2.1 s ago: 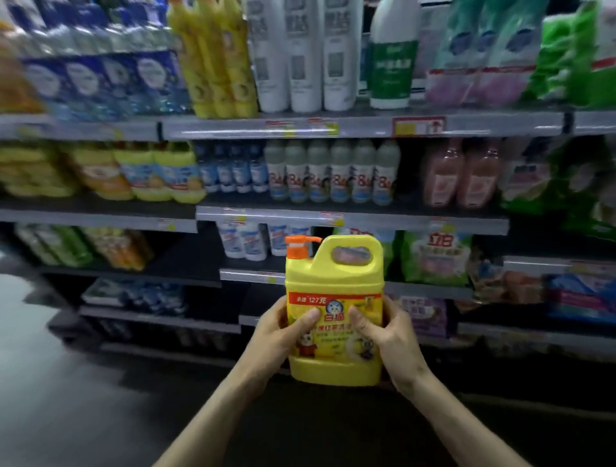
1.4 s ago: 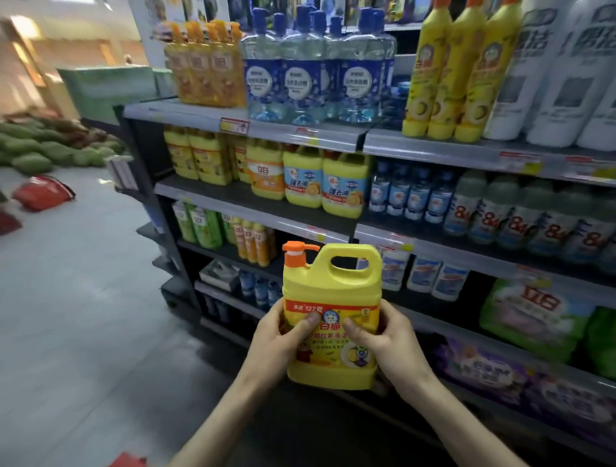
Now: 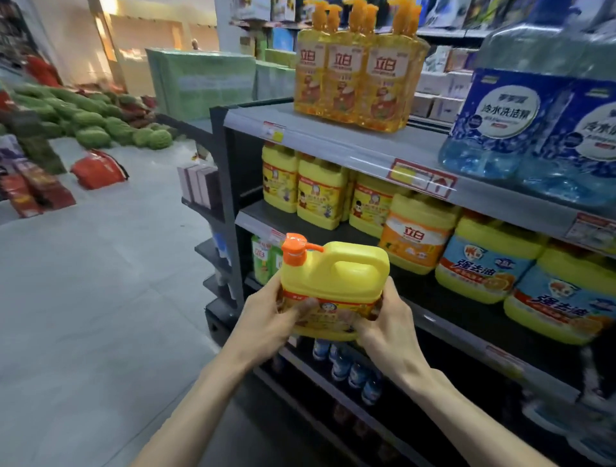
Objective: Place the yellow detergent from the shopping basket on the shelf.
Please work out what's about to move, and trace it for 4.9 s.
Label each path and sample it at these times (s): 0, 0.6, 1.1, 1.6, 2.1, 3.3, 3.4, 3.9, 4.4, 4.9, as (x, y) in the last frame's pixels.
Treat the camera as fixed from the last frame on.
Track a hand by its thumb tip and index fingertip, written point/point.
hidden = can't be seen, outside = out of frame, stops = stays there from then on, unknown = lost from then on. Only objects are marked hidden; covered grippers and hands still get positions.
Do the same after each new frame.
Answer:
yellow detergent jug with orange pump: (333, 291) (340, 235) (345, 211) (346, 213) (348, 213) (354, 212) stops
left hand: (314, 299)/(309, 278) (323, 247)/(325, 219) (330, 217)/(329, 196) (325, 227)/(330, 206) (328, 234)/(336, 213) (334, 236)/(340, 217) (334, 237)/(340, 219) (324, 235)/(335, 215) (313, 257)/(328, 244) (374, 330)/(395, 325)
right hand: (339, 306)/(357, 273) (348, 261)/(363, 247) (350, 231)/(378, 219) (348, 226)/(379, 220) (337, 246)/(369, 239) (346, 239)/(378, 225) (342, 237)/(376, 225) (340, 237)/(377, 225) (322, 255)/(343, 251) (391, 354)/(424, 357)

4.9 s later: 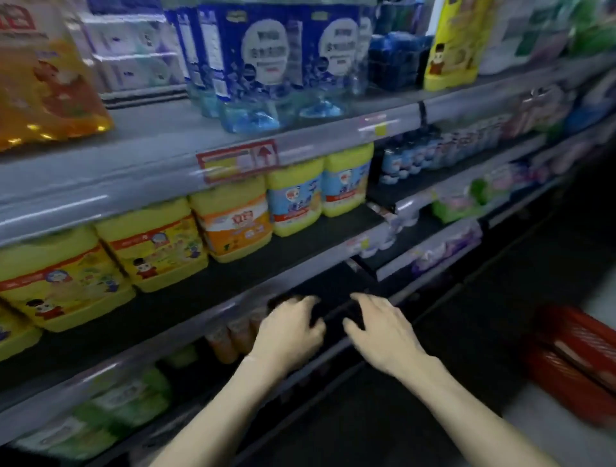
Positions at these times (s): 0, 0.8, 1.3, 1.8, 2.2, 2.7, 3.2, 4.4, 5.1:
clear amber dish soap pump bottle: hidden hidden (564, 366) (564, 366) (564, 366) (564, 366) (564, 366) (561, 369) (593, 353)
left hand: (324, 318)/(321, 296) (470, 319)/(460, 315) (510, 319)/(500, 319) (573, 307)/(562, 307) (595, 300)/(580, 302) (592, 283)/(581, 285) (590, 310)/(583, 311) (553, 358)/(542, 355) (585, 345)/(566, 335)
right hand: (347, 317)/(353, 291) (497, 338)/(504, 338) (534, 334)/(542, 346) (590, 326)/(596, 337) (607, 316)/(611, 325) outside outside (574, 373)/(576, 384) (608, 358)/outside

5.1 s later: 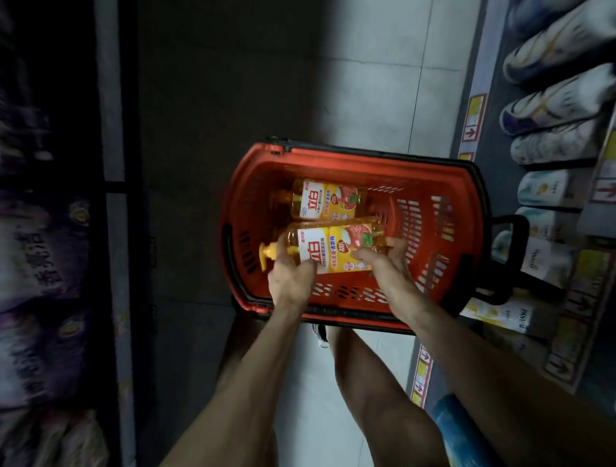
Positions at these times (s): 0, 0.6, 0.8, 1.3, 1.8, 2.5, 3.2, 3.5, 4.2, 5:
clear amber dish soap pump bottle: (333, 246) (285, 262) hidden hidden hidden hidden hidden hidden hidden hidden
left hand: (312, 251)/(283, 230) (151, 284)/(85, 164) unknown
right hand: (354, 251)/(379, 240) (405, 300)/(451, 190) unknown

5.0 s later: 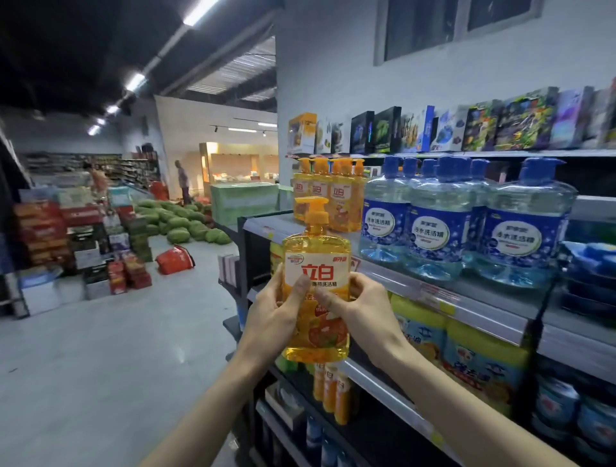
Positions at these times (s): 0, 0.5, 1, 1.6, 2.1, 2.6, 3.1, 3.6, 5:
clear amber dish soap pump bottle: (316, 296) (255, 226) (263, 191) (274, 187) (270, 193) (271, 193) (274, 191) (273, 191) (257, 189)
left hand: (306, 272)/(304, 257) (248, 215)/(256, 206) (256, 189)/(262, 178) (270, 180)/(276, 171) (273, 184)/(281, 181) (277, 205)/(284, 196) (283, 205)/(288, 191) (283, 208)/(290, 200) (301, 238)/(308, 235)
right hand: (314, 288)/(325, 275) (252, 227)/(273, 213) (263, 197)/(282, 179) (275, 192)/(289, 180) (273, 196)/(287, 186) (280, 208)/(293, 199) (284, 209)/(296, 201) (287, 210)/(298, 203) (306, 242)/(325, 238)

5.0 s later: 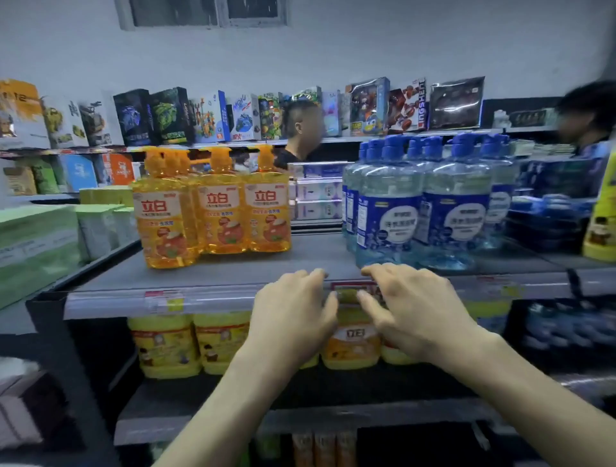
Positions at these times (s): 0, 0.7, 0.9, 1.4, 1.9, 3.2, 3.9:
left hand: (339, 287)/(327, 276) outside outside outside outside outside outside
right hand: (357, 291)/(362, 271) outside outside outside outside outside outside

